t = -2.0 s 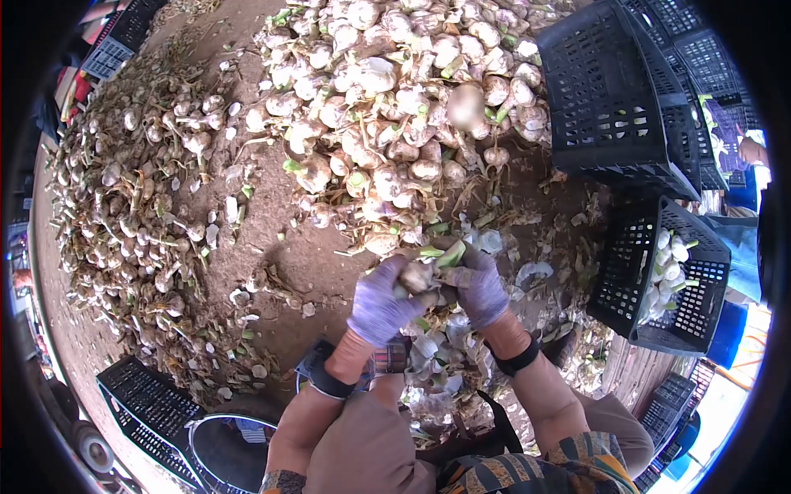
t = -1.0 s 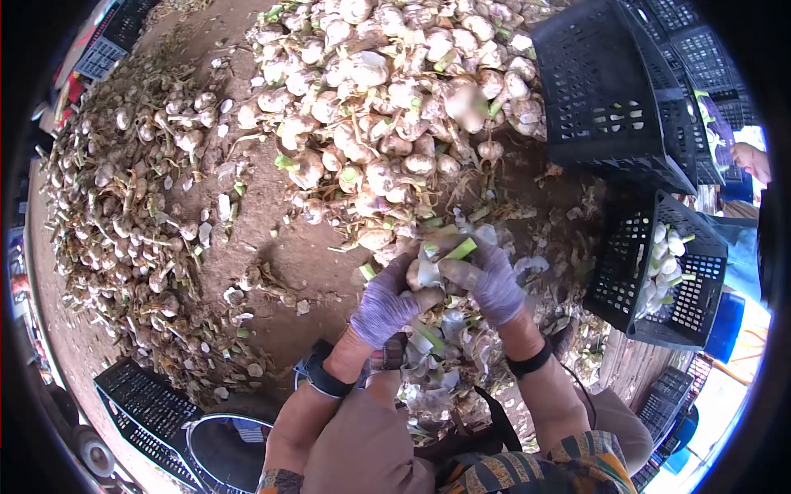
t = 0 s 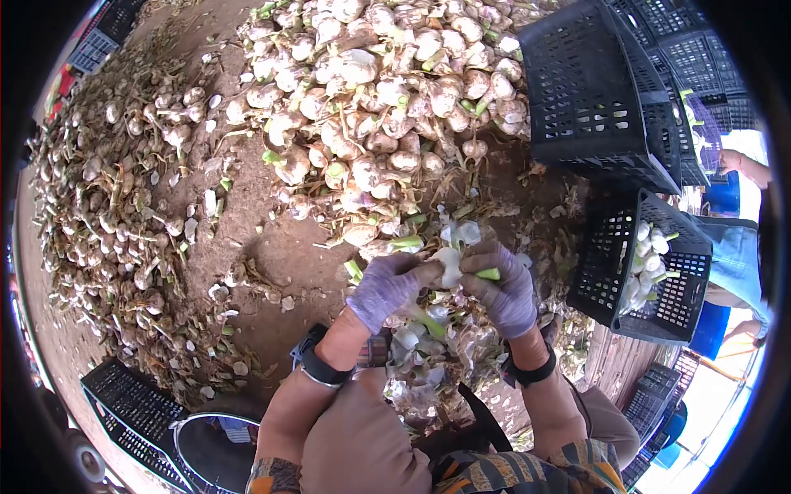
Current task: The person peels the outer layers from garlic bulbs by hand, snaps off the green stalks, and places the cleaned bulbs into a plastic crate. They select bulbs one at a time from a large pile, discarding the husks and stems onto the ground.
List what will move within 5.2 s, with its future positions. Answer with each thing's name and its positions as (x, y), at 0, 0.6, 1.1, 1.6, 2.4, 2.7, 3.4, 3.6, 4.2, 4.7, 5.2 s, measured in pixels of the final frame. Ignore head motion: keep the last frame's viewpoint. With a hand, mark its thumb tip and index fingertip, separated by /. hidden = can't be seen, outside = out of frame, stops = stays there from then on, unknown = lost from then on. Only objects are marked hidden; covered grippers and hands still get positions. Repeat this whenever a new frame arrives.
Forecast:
garlic bulb with green stalk: (445, 267) (461, 256) (424, 287) hidden hidden hidden hidden hidden hidden hidden hidden
garlic bulb with green stalk: (360, 232) (360, 232) (360, 232) (365, 229) (377, 269) (396, 277) (386, 269) (388, 268) (403, 279) (440, 254) (417, 269)
left hand: (435, 270)/(433, 272) (415, 277)/(418, 275) (420, 246)/(428, 248) (383, 239)/(352, 214) (382, 284)/(377, 245) (412, 306)/(393, 260) (388, 283)/(396, 253) (403, 287)/(392, 256) (401, 282)/(397, 257) (330, 295)/(322, 268) (418, 285)/(414, 289)
right hand: (465, 281)/(468, 269) (502, 255)/(495, 250) (459, 305)/(456, 269) (601, 260)/(617, 232) (441, 356)/(439, 335) (433, 263)/(424, 252) (424, 278)/(428, 239) (415, 283)/(413, 253) (434, 277)/(429, 259) (466, 242)/(455, 245) (448, 264)/(446, 261)

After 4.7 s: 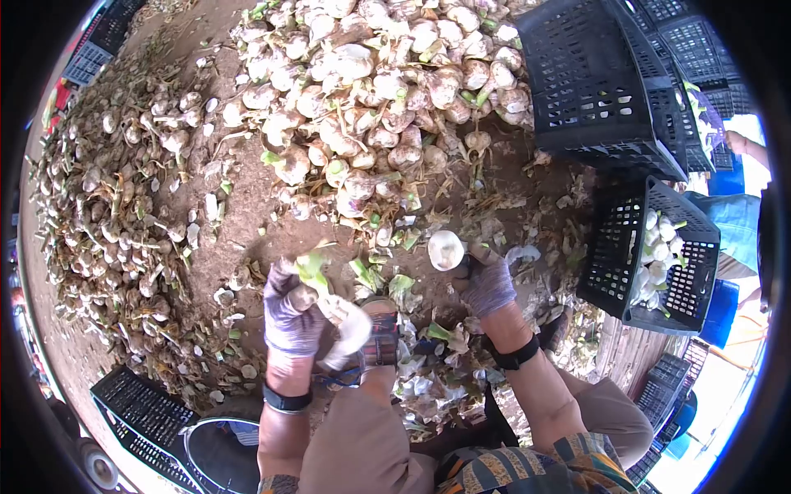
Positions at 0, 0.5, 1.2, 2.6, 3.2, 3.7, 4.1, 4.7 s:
garlic bulb with green stalk: (445, 251) (421, 267) (432, 268) (440, 290) (444, 294) (704, 269) hidden hidden
garlic bulb with green stalk: (404, 157) (404, 157) (404, 157) (404, 157) (404, 157) (404, 157) (410, 178) (406, 278)
left hand: (333, 297)/(324, 269) (424, 282)/(420, 286) (418, 281)/(421, 284) (420, 295)/(419, 303) (414, 287)/(411, 289) (432, 369)/(434, 362) (379, 284)/(381, 260) (418, 301)/(405, 250)
right hand: (472, 236)/(461, 240) (455, 260)/(452, 257) (464, 257)/(461, 258) (460, 266)/(458, 269) (470, 275)/(466, 275) (597, 253)/(586, 209) (450, 205)/(447, 191) (444, 260)/(438, 248)

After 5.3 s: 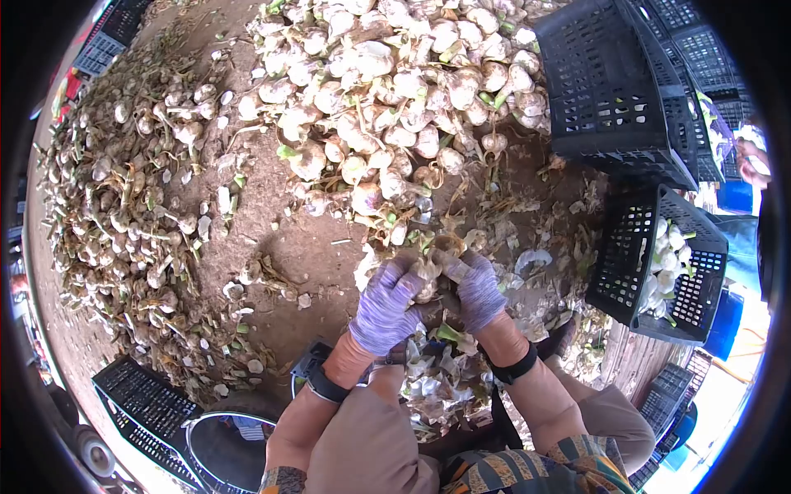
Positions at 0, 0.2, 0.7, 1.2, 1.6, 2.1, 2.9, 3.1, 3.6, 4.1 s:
garlic bulb with green stalk: (423, 278) (420, 275) (414, 269) (399, 289) (390, 282) (456, 265) (429, 268) (427, 275) (422, 279) (412, 273)
left hand: (433, 306)/(431, 271) (420, 302)/(438, 283) (432, 289)/(415, 245) (364, 261)/(407, 266) (361, 259)/(411, 272) (368, 281)/(360, 259) (413, 276)/(413, 262) (431, 294)/(420, 251) (438, 304)/(425, 259) (434, 297)/(414, 252)
right hand: (443, 254)/(438, 255) (442, 258)/(439, 251) (446, 270)/(440, 257) (423, 311)/(416, 297) (481, 263)/(483, 252) (466, 262)/(469, 261) (452, 294)/(453, 274) (455, 286)/(457, 265) (454, 272)/(447, 259) (434, 285)/(432, 260)

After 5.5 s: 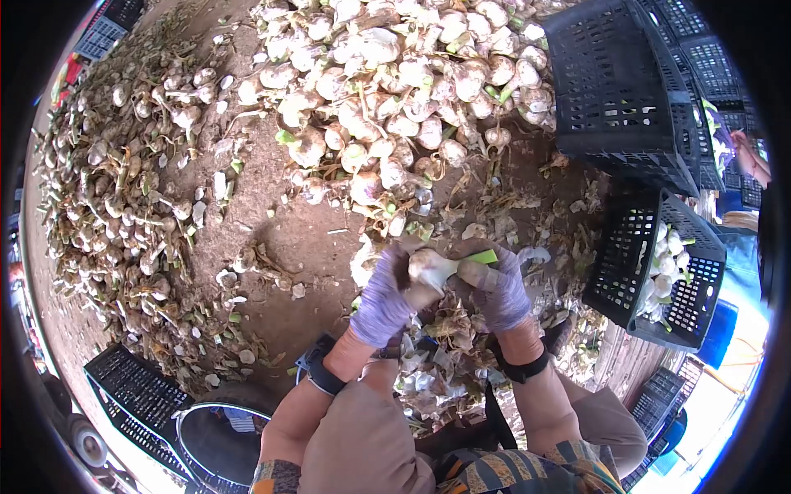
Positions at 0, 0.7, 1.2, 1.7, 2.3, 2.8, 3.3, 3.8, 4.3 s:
garlic bulb with green stalk: (428, 269) (431, 264) (430, 266) (426, 266) (454, 255) (485, 250) (708, 110) hidden hidden
garlic bulb with green stalk: (366, 188) (366, 188) (366, 188) (366, 188) (366, 188) (366, 188) (366, 188) (383, 202) (414, 266)
left hand: (436, 285)/(418, 241) (419, 268)/(415, 245) (415, 273)/(415, 258) (412, 271)/(414, 259) (395, 283)/(388, 276) (395, 271)/(389, 270) (428, 351)/(436, 341) (370, 261)/(362, 234) (418, 291)/(415, 257)
right hand: (470, 268)/(457, 252) (456, 295)/(450, 281) (458, 307)/(446, 294) (454, 306)/(442, 295) (495, 260)/(493, 250) (518, 246)/(508, 247) (599, 191)/(593, 172) (399, 219)/(388, 188) (431, 267)/(425, 251)

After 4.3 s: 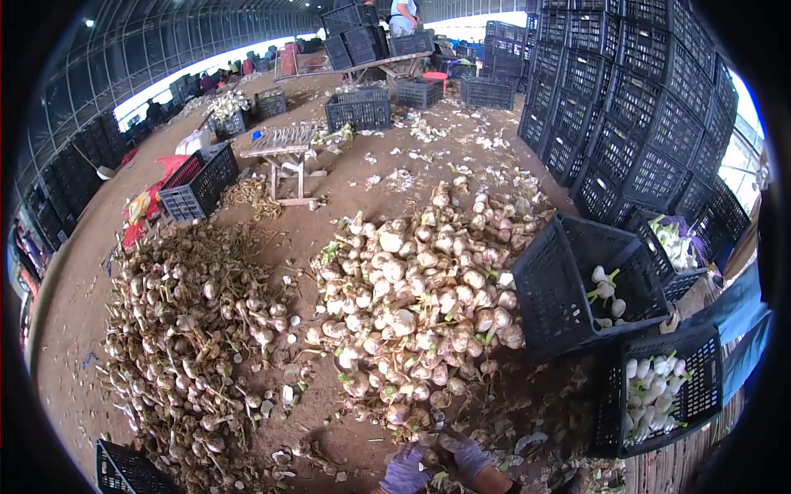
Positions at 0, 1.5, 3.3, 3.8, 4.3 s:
garlic bulb with green stalk: hidden hidden hidden (398, 417) (412, 443)
left hand: (432, 470)/(429, 451) (414, 457)/(413, 439) outside/(119, 471) (370, 442)/(367, 430) (417, 454)/(404, 428)
right hand: (439, 454)/(435, 445) (437, 457)/(431, 443) (443, 447)/(440, 435) (418, 414)/(414, 405) (454, 434)/(455, 430)

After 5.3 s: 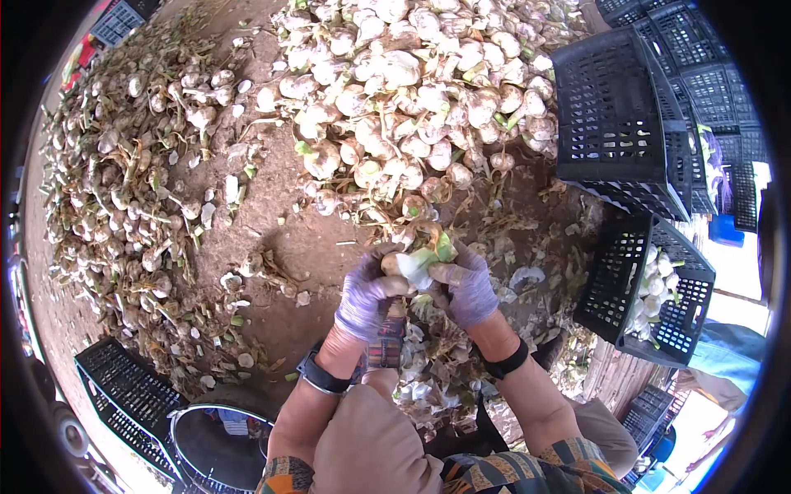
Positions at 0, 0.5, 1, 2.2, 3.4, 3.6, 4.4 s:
garlic bulb with green stalk: (400, 266) (399, 267) (395, 275) (456, 269) (427, 291) (428, 300) (425, 294)
left hand: (407, 287)/(405, 251) (399, 271)/(403, 250) (396, 271)/(413, 262) (372, 300)/(370, 271) (414, 302)/(410, 301) (399, 288)/(400, 288) (407, 296)/(409, 287)
right hand: (435, 264)/(428, 247) (426, 283)/(421, 268) (424, 307)/(419, 284) (463, 275)/(467, 263) (452, 301)/(448, 282) (453, 312)/(452, 288) (444, 326)/(437, 310)

